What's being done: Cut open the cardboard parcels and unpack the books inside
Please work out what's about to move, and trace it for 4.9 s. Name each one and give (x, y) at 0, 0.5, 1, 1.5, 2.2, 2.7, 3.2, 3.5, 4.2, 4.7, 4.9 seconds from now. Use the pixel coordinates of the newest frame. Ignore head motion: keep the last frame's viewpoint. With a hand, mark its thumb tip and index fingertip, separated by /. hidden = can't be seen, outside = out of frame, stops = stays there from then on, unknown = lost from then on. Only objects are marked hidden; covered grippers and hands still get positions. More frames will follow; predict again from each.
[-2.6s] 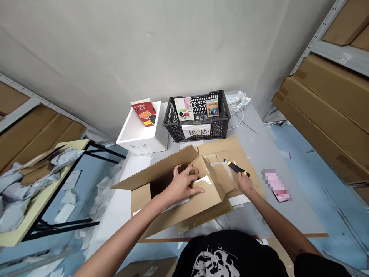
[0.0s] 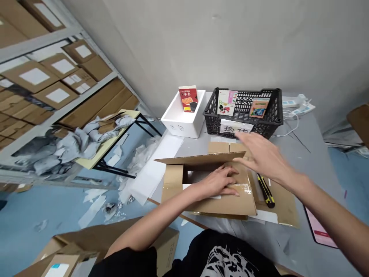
brown cardboard box: (206, 185) (204, 183) (199, 188) (191, 190) (193, 190) (194, 189) (195, 186) (193, 186) (193, 185) (194, 187) (191, 183)
yellow and black utility knife: (266, 191) (266, 191) (266, 191) (266, 191) (266, 191) (255, 188) (235, 139) (227, 139) (222, 142) (236, 126) (246, 148)
left hand: (239, 198)/(234, 188) (225, 216)/(219, 203) (179, 188)/(180, 170) (183, 156)/(179, 148) (180, 163)/(188, 150) (182, 163)/(189, 151) (184, 164)/(191, 151) (184, 164)/(190, 152) (184, 164)/(190, 152) (183, 166)/(190, 154) (184, 158)/(185, 149)
right hand: (237, 160)/(235, 139) (225, 156)/(233, 159) (221, 206)/(219, 194) (198, 224)/(197, 209) (258, 183)/(258, 180) (262, 194)/(258, 191) (241, 145)/(232, 141) (239, 140)/(232, 143) (235, 141)/(220, 141) (241, 131)/(234, 126) (250, 153)/(251, 148)

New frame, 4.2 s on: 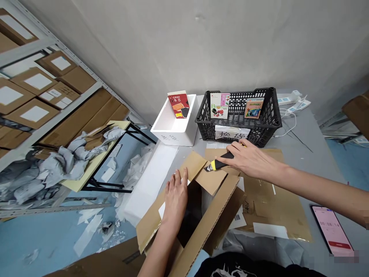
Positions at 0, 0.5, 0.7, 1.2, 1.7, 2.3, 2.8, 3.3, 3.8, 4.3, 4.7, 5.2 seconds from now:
brown cardboard box: (190, 212) (192, 214) (188, 210) (166, 217) (165, 221) (169, 213) (178, 208) (196, 206) (221, 219) (201, 211) (194, 216) (195, 217)
yellow and black utility knife: (219, 163) (234, 140) (247, 158) (259, 185) (269, 192) stops
left hand: (178, 186)/(185, 170) (178, 189)/(184, 172) (177, 179)/(178, 167) (148, 170)/(149, 177) (141, 166)/(144, 171) (139, 175)/(147, 170) (155, 213)/(104, 231) unknown
right hand: (234, 156)/(216, 157) (239, 142)/(231, 136) (252, 164)/(252, 157) (258, 178)/(260, 175) (191, 182)/(193, 151) (203, 156)/(200, 152) (230, 187)/(228, 177) (251, 198)/(250, 193) (274, 226)/(268, 213) unknown

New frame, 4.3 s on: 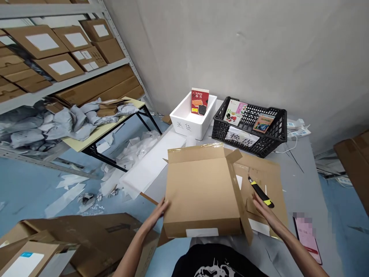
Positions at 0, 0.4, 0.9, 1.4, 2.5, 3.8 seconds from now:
brown cardboard box: (202, 192) (192, 197) (192, 199) (193, 198) (177, 188) (187, 175)
yellow and black utility knife: (261, 193) (261, 193) (261, 193) (261, 193) (259, 190) (284, 176)
stack of flattened cardboard: (259, 189) (259, 189) (259, 189) (259, 189) (259, 189) (251, 186)
left hand: (168, 201)/(170, 194) (171, 184)/(172, 185) (160, 186)/(163, 187) (167, 170)/(166, 173) (159, 165)/(152, 162) (225, 159)/(216, 151)

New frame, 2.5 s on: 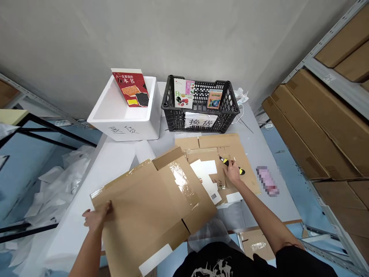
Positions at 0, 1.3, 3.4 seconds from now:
brown cardboard box: (153, 209) (158, 192) hidden
yellow and black utility knife: (232, 165) (242, 145) (248, 152)
stack of flattened cardboard: (222, 165) (224, 168) (199, 220)
left hand: (110, 200)/(96, 203) (194, 150)/(181, 146) (136, 198)/(114, 201)
right hand: (225, 168)/(228, 160) (244, 146)/(244, 145) (224, 165)/(220, 167)

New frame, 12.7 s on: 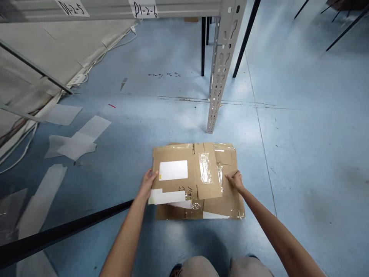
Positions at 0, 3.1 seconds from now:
left hand: (158, 171)/(156, 168) (158, 184)/(158, 185)
right hand: (226, 175)/(235, 170) (229, 176)/(225, 180)

